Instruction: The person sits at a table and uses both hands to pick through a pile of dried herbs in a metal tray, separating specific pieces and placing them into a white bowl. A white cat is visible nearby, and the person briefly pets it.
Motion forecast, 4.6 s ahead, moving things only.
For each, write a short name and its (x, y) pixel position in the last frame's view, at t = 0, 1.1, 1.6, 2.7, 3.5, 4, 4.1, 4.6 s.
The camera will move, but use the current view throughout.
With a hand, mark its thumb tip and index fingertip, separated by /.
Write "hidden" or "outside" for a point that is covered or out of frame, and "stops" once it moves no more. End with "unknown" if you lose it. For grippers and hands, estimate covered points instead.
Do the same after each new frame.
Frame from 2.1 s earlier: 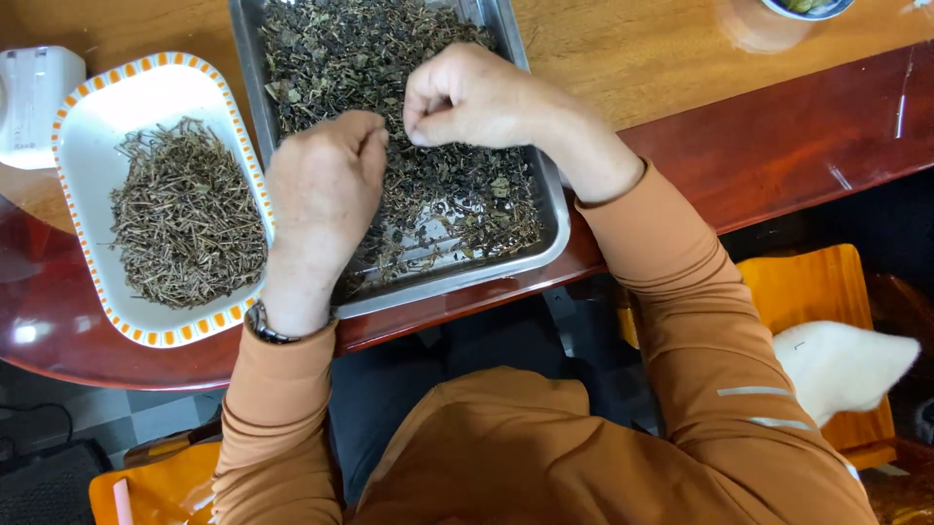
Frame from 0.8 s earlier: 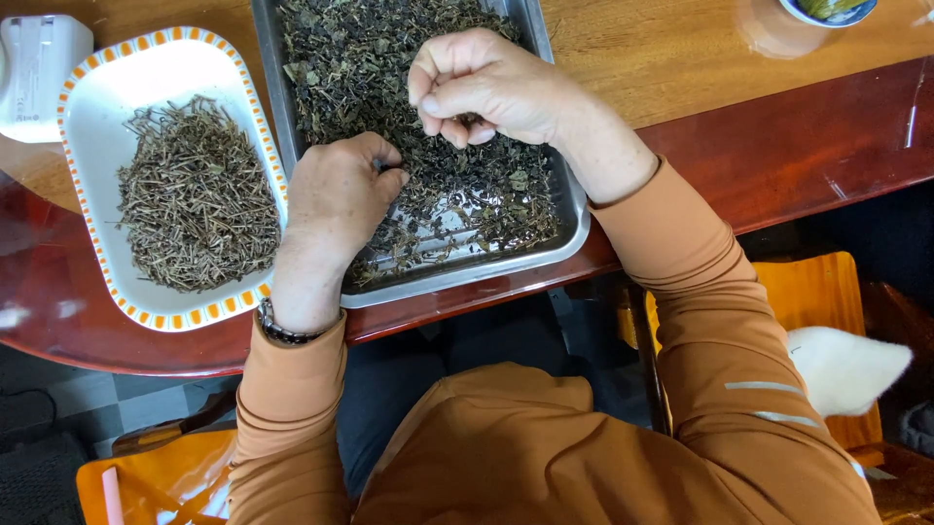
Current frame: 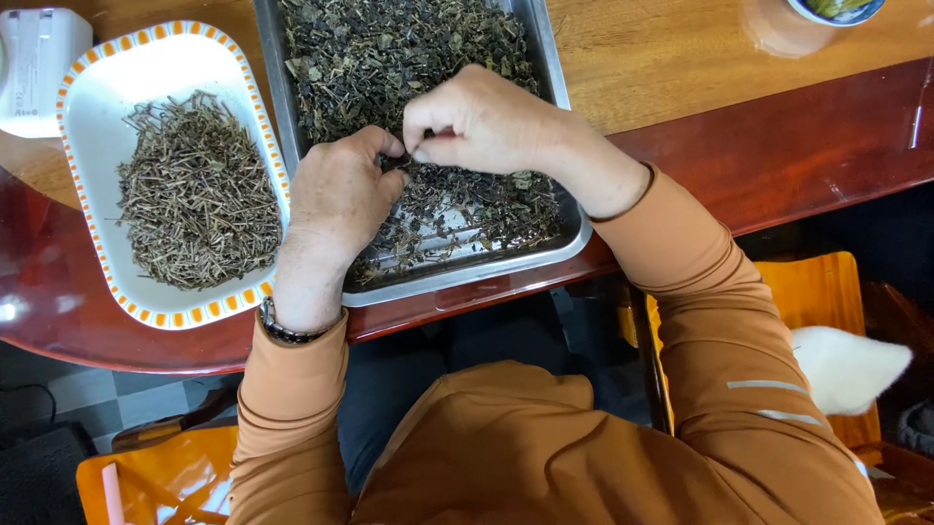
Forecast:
left hand: (401, 176)/(399, 153) (401, 149)/(398, 153) (410, 150)/(406, 158) (413, 123)/(419, 98) (355, 101)/(369, 77) outside/(81, 30) outside/(70, 24) (375, 135)/(373, 101)
right hand: (415, 149)/(412, 160) (426, 83)/(420, 94) (434, 55)/(429, 84) outside/(193, 20) (427, 8)/(422, 48) (429, 4)/(425, 43) outside/(429, 41) (443, 2)/(493, 50)

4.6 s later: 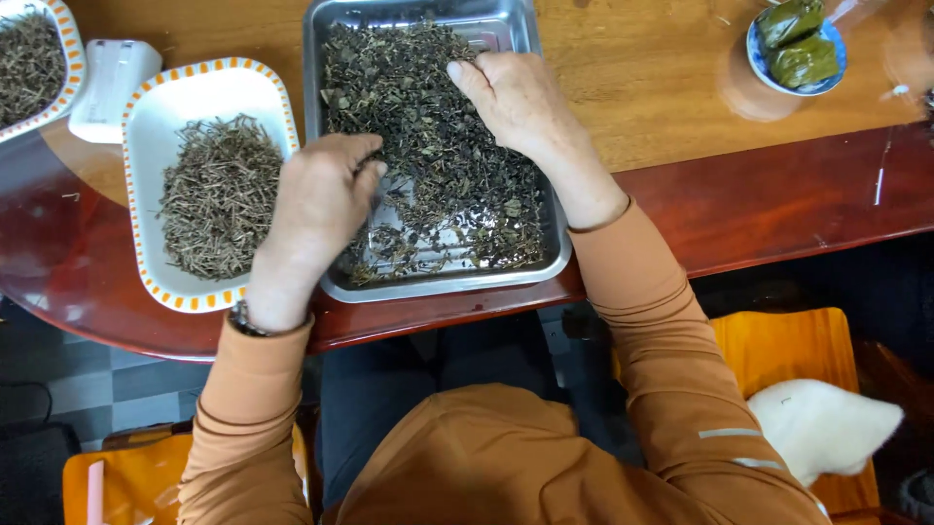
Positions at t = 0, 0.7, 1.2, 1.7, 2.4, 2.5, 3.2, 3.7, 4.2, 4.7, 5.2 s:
pile of dried dark leaves: (423, 139) (423, 139) (423, 139) (423, 139) (441, 141) (432, 145) (399, 128) (395, 121) (397, 119) (390, 96) (394, 108)
left hand: (385, 169)/(386, 141) (402, 218)/(400, 193) (408, 200)/(396, 170) (424, 157)/(418, 142) (430, 276)/(405, 182) (430, 285)/(409, 190) (431, 240)/(418, 168) (384, 175)/(367, 106) (458, 256)/(435, 182) (408, 166)/(407, 133) (374, 219)/(379, 205)
right hand: (452, 66)/(492, 106) (435, 80)/(429, 103) (453, 79)/(483, 131) (416, 116)/(436, 145) (511, 244)/(525, 197) (517, 260)/(526, 213) (453, 228)/(442, 181) (436, 129)/(429, 75) (480, 250)/(480, 194) (420, 181)/(414, 145) (498, 182)/(503, 189)

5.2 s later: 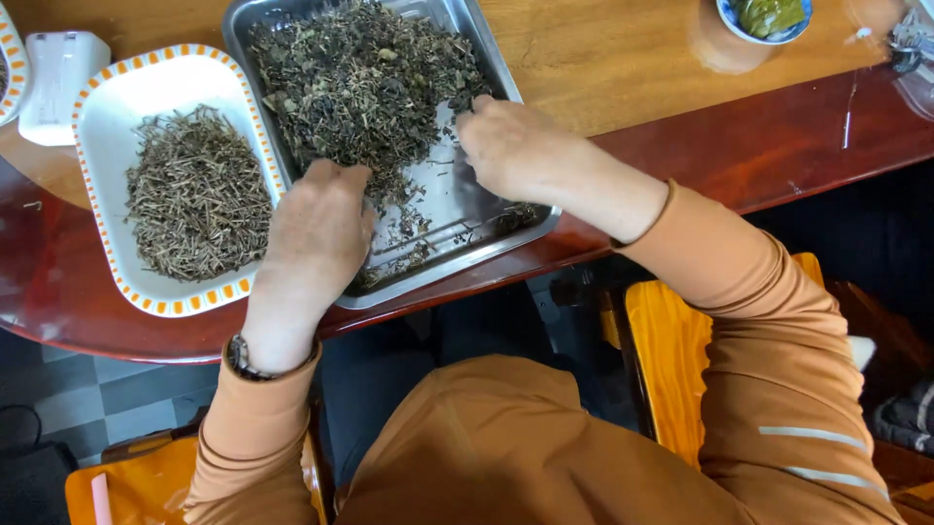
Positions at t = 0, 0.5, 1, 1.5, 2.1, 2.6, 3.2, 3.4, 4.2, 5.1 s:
pile of dried dark leaves: (365, 90) (365, 100) (371, 112) (368, 110) (371, 111) (370, 109) (359, 114) (364, 112) (373, 111) (366, 105)
left hand: (355, 210)/(359, 194) (351, 225)/(364, 218) (352, 253)/(362, 246) (388, 280)/(362, 230) (386, 271)/(365, 226) (341, 237)/(348, 218) (291, 199)/(296, 168) (291, 202)/(297, 174) (354, 269)/(337, 216) (360, 159)/(350, 103)
right hand: (480, 161)/(485, 167) (485, 160)/(489, 182) (459, 207)/(475, 213) (472, 186)/(479, 184) (450, 254)/(429, 205) (412, 256)/(387, 209) (351, 287)/(331, 287) (351, 278)/(344, 278) (407, 268)/(395, 192) (373, 145)/(344, 92)

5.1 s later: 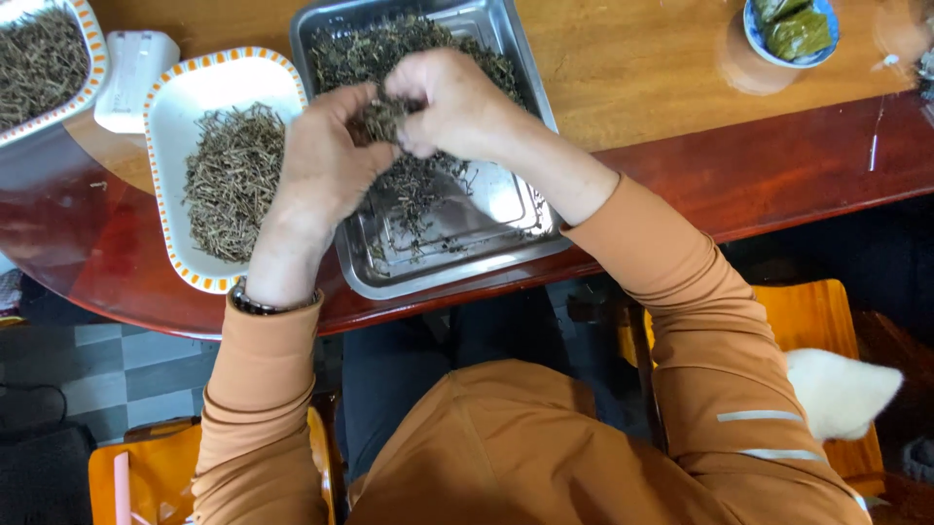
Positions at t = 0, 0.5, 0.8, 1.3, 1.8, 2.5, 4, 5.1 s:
left hand: (399, 152)/(393, 100) (384, 75)/(383, 71) (391, 85)/(392, 82) (381, 85)/(396, 67) (389, 100)/(387, 84) (396, 128)/(389, 104) (392, 75)/(392, 84) (356, 67)/(376, 59)
right hand: (411, 141)/(388, 92) (410, 71)/(415, 65) (432, 85)/(426, 83) (413, 139)/(424, 128) (423, 70)/(432, 85) (424, 132)/(419, 127) (431, 61)/(437, 58) (432, 69)/(416, 62)

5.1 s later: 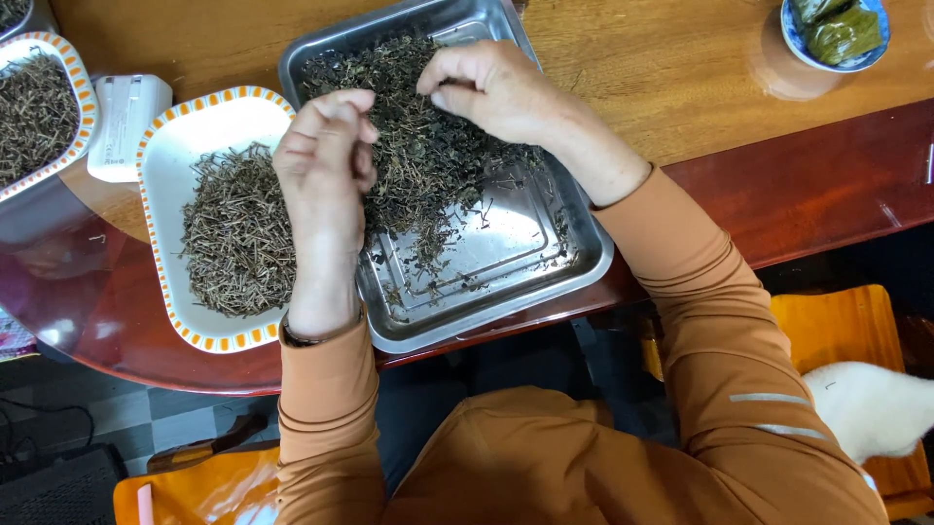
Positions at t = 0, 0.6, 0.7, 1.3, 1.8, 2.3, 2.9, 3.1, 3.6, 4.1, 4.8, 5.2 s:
left hand: (350, 109)/(371, 100) (346, 142)/(329, 136) (341, 141)/(329, 164) (377, 153)/(382, 154) (374, 115)/(387, 118) (416, 139)/(417, 130) (416, 137)/(417, 133) (414, 139)/(416, 126) (421, 152)/(421, 132) (421, 136)/(416, 125) (407, 116)/(408, 106) (270, 157)/(265, 149)
right hand: (435, 99)/(418, 93) (467, 62)/(463, 70) (471, 52)/(465, 55) (453, 80)/(451, 86) (444, 107)/(443, 102) (441, 135)/(437, 123) (456, 124)/(449, 121) (455, 143)/(445, 123) (442, 107)/(436, 109) (443, 111)/(438, 112) (435, 153)/(431, 138) (437, 139)/(432, 131)

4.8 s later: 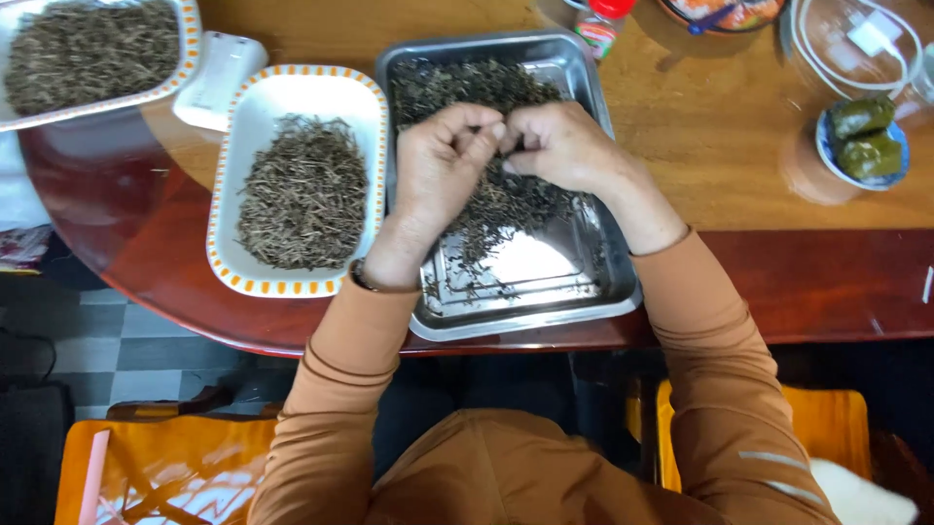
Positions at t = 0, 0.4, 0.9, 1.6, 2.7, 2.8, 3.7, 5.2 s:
left hand: (495, 128)/(500, 120) (388, 130)/(388, 122) (224, 204)/(214, 200) (295, 186)/(287, 189) (486, 151)/(484, 154) (477, 144)/(472, 150) (431, 121)/(428, 139) (478, 176)/(474, 177)
right hand: (504, 168)/(505, 154) (509, 156)/(506, 148) (511, 157)/(510, 153) (507, 184)/(506, 184) (510, 158)/(510, 157) (513, 155)/(513, 149) (523, 174)/(502, 182) (508, 151)/(500, 128)

